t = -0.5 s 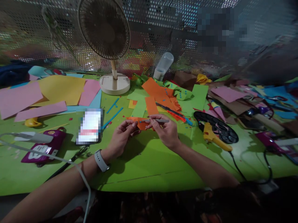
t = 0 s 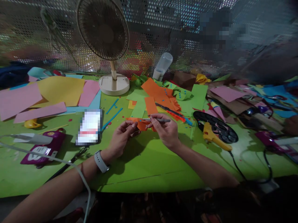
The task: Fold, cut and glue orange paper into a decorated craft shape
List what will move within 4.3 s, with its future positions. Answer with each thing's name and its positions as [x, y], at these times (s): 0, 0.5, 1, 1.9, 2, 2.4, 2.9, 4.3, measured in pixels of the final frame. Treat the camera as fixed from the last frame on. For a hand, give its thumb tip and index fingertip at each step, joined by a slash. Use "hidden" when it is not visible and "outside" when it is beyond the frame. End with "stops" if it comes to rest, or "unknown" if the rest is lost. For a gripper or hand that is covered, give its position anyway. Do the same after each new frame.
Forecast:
right hand: [151, 120]/[150, 117] [151, 121]/[149, 118] [150, 123]/[148, 118] [151, 125]/[143, 120] [151, 124]/[145, 117] [150, 125]/[146, 118] [149, 129]/[142, 124] [148, 128]/[143, 123]

